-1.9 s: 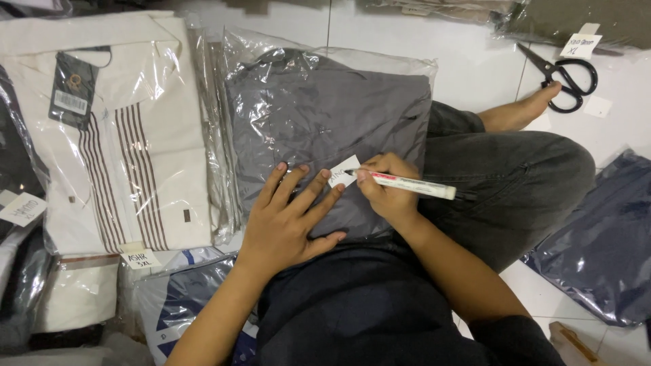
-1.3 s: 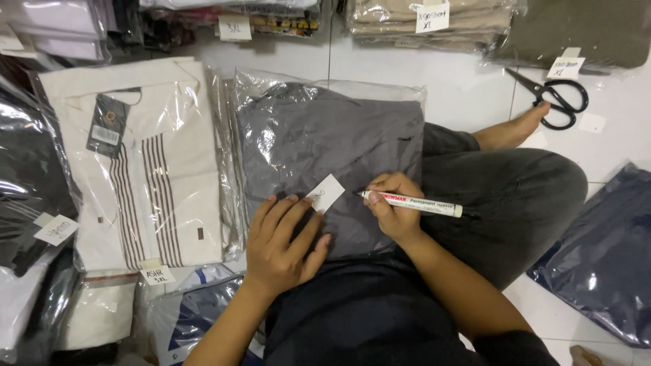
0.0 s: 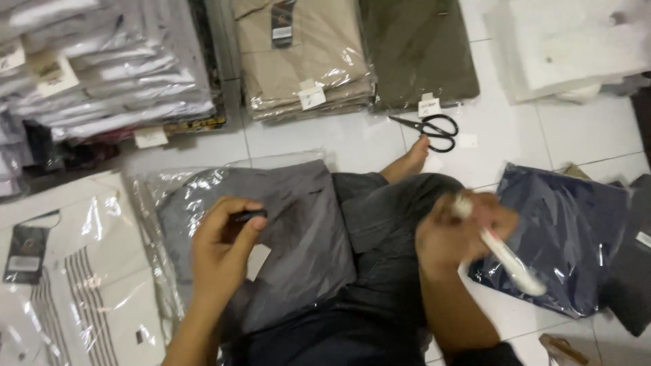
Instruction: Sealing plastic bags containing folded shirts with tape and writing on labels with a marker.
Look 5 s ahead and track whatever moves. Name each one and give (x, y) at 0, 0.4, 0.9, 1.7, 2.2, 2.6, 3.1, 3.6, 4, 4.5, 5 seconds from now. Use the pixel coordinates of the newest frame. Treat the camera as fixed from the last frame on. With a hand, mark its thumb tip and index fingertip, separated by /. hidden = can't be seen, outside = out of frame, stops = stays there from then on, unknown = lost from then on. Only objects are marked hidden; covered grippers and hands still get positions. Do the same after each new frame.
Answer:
white permanent marker: (498, 248) (418, 201) (399, 198) (367, 183) (370, 164) (353, 172) (373, 166) (355, 179) (386, 231) (329, 238) (296, 246)
black marker cap: (250, 216) (284, 227) (287, 222) (285, 205) (276, 211) (277, 210) (261, 211) (271, 213) (280, 229) hidden hidden
small white paper label: (257, 261) (257, 261) (257, 261) (257, 261) (257, 261) (257, 261) (257, 261) (257, 261) (257, 261) (257, 261) (229, 257)
left hand: (265, 222)/(261, 211) (285, 228)/(293, 213) (280, 220)/(288, 212) (281, 219)/(284, 205) (271, 221)/(273, 205) (270, 217)/(274, 205) (257, 218)/(259, 208) (264, 222)/(268, 213) (263, 230)/(279, 221) (190, 282)/(193, 264) (240, 264)/(233, 242)
right hand: (435, 197)/(438, 189) (384, 176)/(391, 175) (366, 190)/(370, 178) (362, 201)/(368, 192) (352, 183)/(365, 154) (341, 194)/(348, 168) (358, 186)/(353, 183) (348, 200)/(347, 174) (372, 233)/(377, 217) (300, 251)/(300, 236) (258, 253)/(264, 243)

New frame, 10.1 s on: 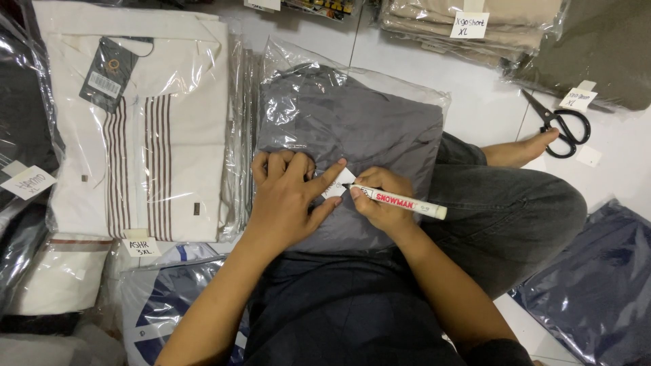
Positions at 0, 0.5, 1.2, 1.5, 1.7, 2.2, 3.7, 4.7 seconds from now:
white permanent marker: (398, 200) (391, 199) (393, 198) (396, 198) (397, 198) (397, 197) (403, 197) (420, 208)
right hand: (352, 186)/(362, 190) (350, 184)/(358, 188) (352, 182)/(359, 185) (353, 183)/(361, 185) (353, 184)/(361, 186) (354, 183)/(363, 186) (360, 181)/(370, 185) (377, 194)/(382, 185)

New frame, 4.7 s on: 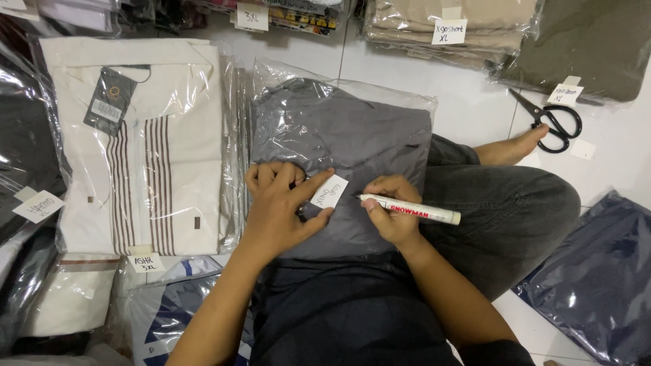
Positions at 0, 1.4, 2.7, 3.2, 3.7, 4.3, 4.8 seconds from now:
white permanent marker: (409, 208) (434, 197) (495, 227) (486, 280) (394, 193) (470, 176) (407, 170)
small white paper label: (329, 191) (329, 191) (329, 191) (492, 244) (369, 180) (361, 168) (347, 159)
gray shirt in clear plastic bag: (341, 165) (341, 168) (396, 196) (400, 191) (401, 171) stops
left hand: (329, 210)/(332, 172) (321, 210)/(297, 170) (343, 176)/(322, 153) (361, 173)/(349, 160) (353, 183)/(351, 159) (353, 184)/(348, 161) (350, 180)/(339, 157)
right hand: (366, 197)/(371, 189) (410, 164)/(422, 159) (491, 194)/(505, 192) (455, 256)/(473, 251) (370, 179)/(373, 169) (443, 149)/(426, 126) (364, 168)/(362, 164)

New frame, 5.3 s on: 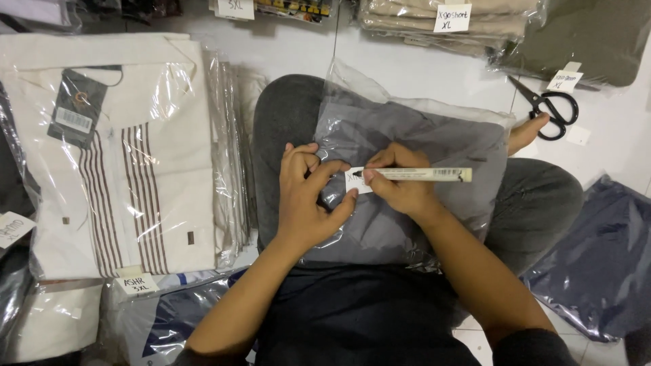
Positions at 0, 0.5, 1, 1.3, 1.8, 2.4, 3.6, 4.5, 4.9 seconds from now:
white permanent marker: (415, 174) (429, 174) (419, 179) (424, 184) (415, 185) (407, 187) (408, 176) (451, 212) (462, 240)
black marker cap: hidden hidden (312, 183) (310, 184) (313, 181) (314, 182) (310, 182) (332, 200) (346, 211)
small white paper label: (359, 180) (360, 181) (360, 182) (361, 185) (360, 184) (357, 185) (356, 186) (372, 185) (450, 176)
left hand: (357, 191)/(347, 170) (353, 190)/(350, 165) (361, 194)/(352, 171) (355, 192)/(353, 172) (357, 192)/(353, 178) (356, 194)/(351, 178) (353, 196)/(348, 180) (360, 209)/(374, 175) (391, 236)/(387, 213)
right hand: (364, 172)/(373, 170) (377, 170)/(387, 177) (370, 171)/(378, 179) (375, 174)/(380, 183) (365, 177)/(374, 183) (358, 178)/(370, 188) (360, 172)/(373, 186) (421, 199)/(416, 192) (436, 238)/(440, 230)

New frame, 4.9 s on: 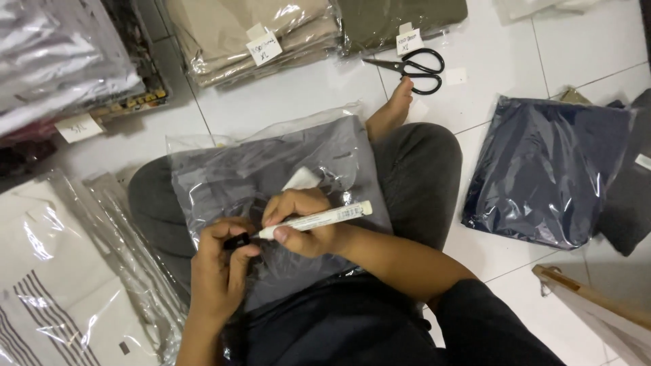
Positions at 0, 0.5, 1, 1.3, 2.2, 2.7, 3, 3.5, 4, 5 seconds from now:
white permanent marker: (314, 220) (309, 241) (259, 226) (439, 170) (440, 105) stops
white permanent marker: hidden hidden hidden hidden hidden (493, 143) (374, 202) (385, 219) (306, 224) (417, 182)
black marker cap: (237, 242) (256, 259) hidden hidden (460, 123) stops
black marker cap: hidden hidden hidden hidden hidden hidden (364, 226) (318, 222) (266, 218) (464, 181)
left hand: (260, 248)/(241, 232) (250, 268)/(258, 263) (226, 250)/(246, 241) (229, 245)/(238, 224) (169, 230)/(171, 221) (198, 245)/(198, 236) (303, 242)/(299, 209) (321, 250)/(324, 253) (273, 229)/(261, 203) (260, 184)/(241, 165)
right hand: (275, 234)/(277, 225) (268, 264)/(235, 249) (248, 251)/(231, 212) (416, 171)/(420, 156) (429, 149)/(431, 134) (476, 164)/(473, 159) (371, 222)/(356, 210) (396, 201)/(383, 236) (307, 232)/(305, 231) (367, 184)/(358, 141)

